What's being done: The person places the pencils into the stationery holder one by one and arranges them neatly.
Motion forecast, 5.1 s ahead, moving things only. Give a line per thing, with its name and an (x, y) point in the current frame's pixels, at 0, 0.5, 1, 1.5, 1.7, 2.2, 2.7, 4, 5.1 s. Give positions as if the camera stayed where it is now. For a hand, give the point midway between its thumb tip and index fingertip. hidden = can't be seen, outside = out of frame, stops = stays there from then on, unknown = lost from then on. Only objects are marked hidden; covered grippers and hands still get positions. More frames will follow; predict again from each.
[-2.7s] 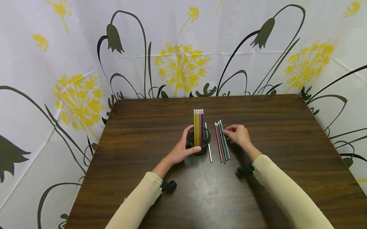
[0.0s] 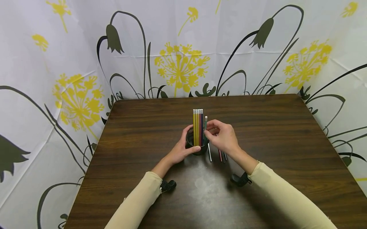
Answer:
dark blue pencil: (224, 143) (224, 143) (224, 143) (224, 143) (224, 143) (224, 143) (224, 143) (224, 144) (219, 119)
right hand: (198, 129) (198, 130) (198, 127) (197, 125) (197, 125) (196, 124) (200, 121) (215, 135) (213, 111)

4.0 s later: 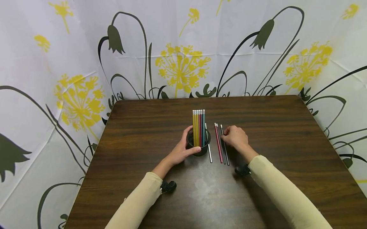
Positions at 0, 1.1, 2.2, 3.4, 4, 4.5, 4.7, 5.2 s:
dark blue pencil: (225, 144) (220, 119) (204, 130) stops
right hand: (216, 135) (214, 112) (197, 127) (196, 125) (196, 125) (200, 123) (206, 121) (213, 133)

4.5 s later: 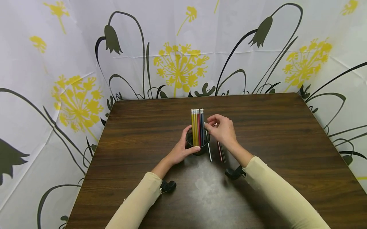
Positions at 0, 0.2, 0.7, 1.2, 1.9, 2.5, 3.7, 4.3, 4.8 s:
dark gray pencil: (220, 142) (220, 142) (220, 142) (223, 144) (229, 146) (224, 129) (202, 127) (199, 130) (199, 128)
right hand: (200, 123) (205, 120) (212, 132) (214, 134) (219, 135) (216, 117) (195, 125) stops

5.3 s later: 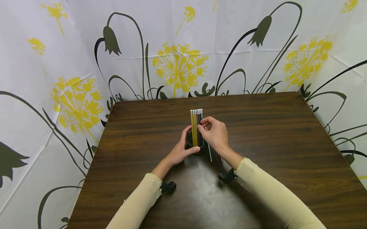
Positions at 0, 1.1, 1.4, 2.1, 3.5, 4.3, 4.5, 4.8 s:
red pencil: (218, 142) (218, 142) (218, 142) (222, 143) (205, 121) (197, 130) stops
right hand: (192, 124) (208, 121) (210, 131) (212, 135) (199, 119) (190, 129) stops

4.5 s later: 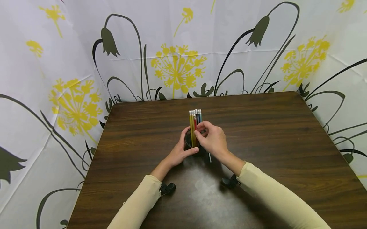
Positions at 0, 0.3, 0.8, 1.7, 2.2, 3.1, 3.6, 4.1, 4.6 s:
shiny silver-green pencil: (208, 142) (208, 142) (208, 142) (208, 142) (208, 142) (208, 142) (208, 142) (215, 143) (216, 133)
right hand: (189, 130) (189, 128) (189, 127) (190, 126) (189, 128) (202, 129) (202, 136) (204, 135) (207, 124)

